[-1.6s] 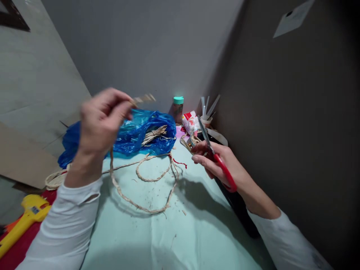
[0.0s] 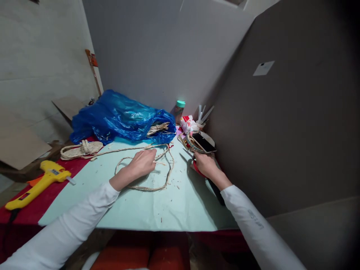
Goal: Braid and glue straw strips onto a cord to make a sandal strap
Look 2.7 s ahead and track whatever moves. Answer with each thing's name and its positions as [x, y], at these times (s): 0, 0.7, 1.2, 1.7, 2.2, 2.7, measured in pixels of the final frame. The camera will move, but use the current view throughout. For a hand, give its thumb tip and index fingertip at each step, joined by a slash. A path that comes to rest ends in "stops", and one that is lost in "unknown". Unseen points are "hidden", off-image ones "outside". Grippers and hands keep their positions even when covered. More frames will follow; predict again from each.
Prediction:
red-handled scissors: [195, 162] [195, 163] [193, 160] [173, 154] [173, 153] [196, 163]
braided straw cord: [168, 178] [170, 181] [165, 171] [176, 195] [178, 195] [168, 188]
left hand: [150, 161]/[154, 159] [140, 144]/[139, 148] [142, 133]/[145, 129] [178, 144]/[174, 148] [174, 144]/[173, 148] [162, 157]/[160, 162]
right hand: [191, 164]/[194, 160] [194, 164]/[196, 159] [190, 160]/[192, 155] [172, 151]/[172, 146] [175, 156]/[176, 145] [202, 170]/[200, 166]

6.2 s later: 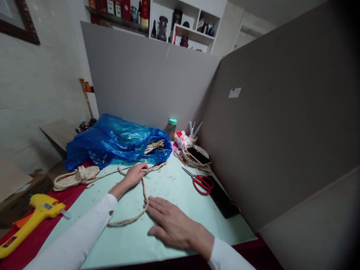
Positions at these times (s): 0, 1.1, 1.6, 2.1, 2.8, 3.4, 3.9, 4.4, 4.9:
braided straw cord: hidden [136, 202] [139, 204] [159, 198] [171, 182] [171, 171] [172, 168] stops
right hand: [150, 235]/[145, 206] [141, 213]/[140, 191] unknown

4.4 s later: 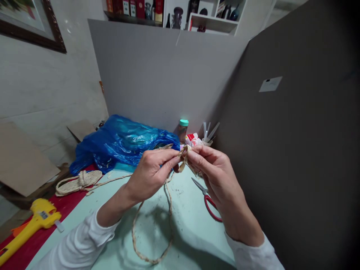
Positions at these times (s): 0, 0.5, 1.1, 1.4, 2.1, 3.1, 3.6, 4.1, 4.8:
braided straw cord: [169, 200] [172, 198] [174, 197] [172, 196] [173, 195] [169, 193] [161, 182] [164, 190] [170, 203]
left hand: [181, 157]/[180, 171] [188, 164]/[186, 176] [183, 160]/[185, 173] [182, 160]/[185, 170] [184, 161]/[183, 175] [182, 155]/[186, 168] [167, 167]/[171, 174] [159, 180]/[161, 184] [162, 194]/[166, 196]
right hand: [187, 153]/[186, 158] [189, 150]/[190, 159] [185, 151]/[187, 148] [185, 151]/[183, 151] [185, 152]/[185, 153] [190, 145]/[187, 152] [174, 151]/[173, 156] [161, 165]/[162, 171] [170, 177]/[168, 178]

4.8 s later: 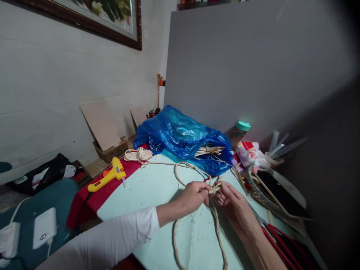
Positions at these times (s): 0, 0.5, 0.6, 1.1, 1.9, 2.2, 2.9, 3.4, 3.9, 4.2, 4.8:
braided straw cord: [215, 210] [220, 220] [221, 222] [224, 225] [225, 217] [236, 242] outside [219, 204] [221, 195] [218, 196] [222, 199]
left hand: [206, 196]/[211, 200] [218, 188]/[214, 200] [218, 188]/[215, 201] [219, 191]/[215, 193] [216, 191]/[212, 199] [218, 193]/[211, 199] [220, 192]/[215, 195] [219, 193]/[211, 198] unknown
right hand: [222, 184]/[216, 183] [221, 187]/[216, 186] [221, 187]/[216, 186] [221, 188]/[220, 190] [224, 186]/[217, 182] [226, 185]/[217, 185] [223, 186]/[217, 191] [224, 185]/[213, 187] [223, 186]/[220, 193] stops

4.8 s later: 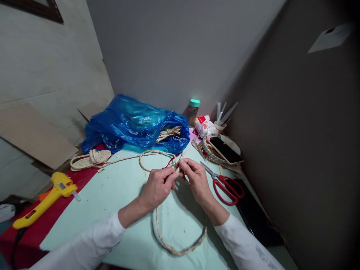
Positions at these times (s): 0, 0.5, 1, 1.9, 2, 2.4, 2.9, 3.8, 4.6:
braided straw cord: [180, 173] [177, 171] [176, 176] [166, 174] [168, 173] [167, 171] [167, 169] [167, 171] [171, 169]
left hand: [177, 173]/[177, 185] [178, 174]/[179, 183] [176, 166]/[177, 163] [169, 160]/[167, 160] [170, 160]/[167, 160] [168, 158]/[166, 160] [166, 157]/[165, 159] [171, 161]/[170, 161] [175, 168]/[176, 169]
right hand: [180, 162]/[177, 169] [180, 161]/[176, 165] [178, 161]/[181, 161] [167, 174]/[163, 176] [166, 174]/[162, 177] [165, 175]/[163, 179] [168, 173]/[166, 178] [165, 173]/[161, 180] [173, 166]/[171, 161]

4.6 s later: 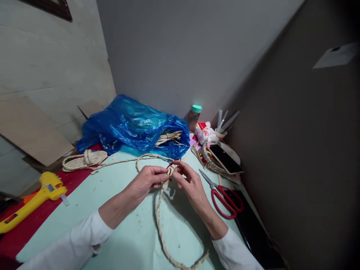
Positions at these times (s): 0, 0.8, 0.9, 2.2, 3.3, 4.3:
left hand: [174, 176]/[175, 177] [172, 178]/[173, 188] [172, 177]/[173, 186] [174, 174]/[178, 184] [173, 177]/[175, 182] [173, 179]/[171, 185]
right hand: [171, 173]/[169, 167] [177, 169]/[172, 172] [176, 170]/[171, 170] [181, 169]/[177, 172] [179, 171]/[174, 176] [176, 172]/[172, 175]

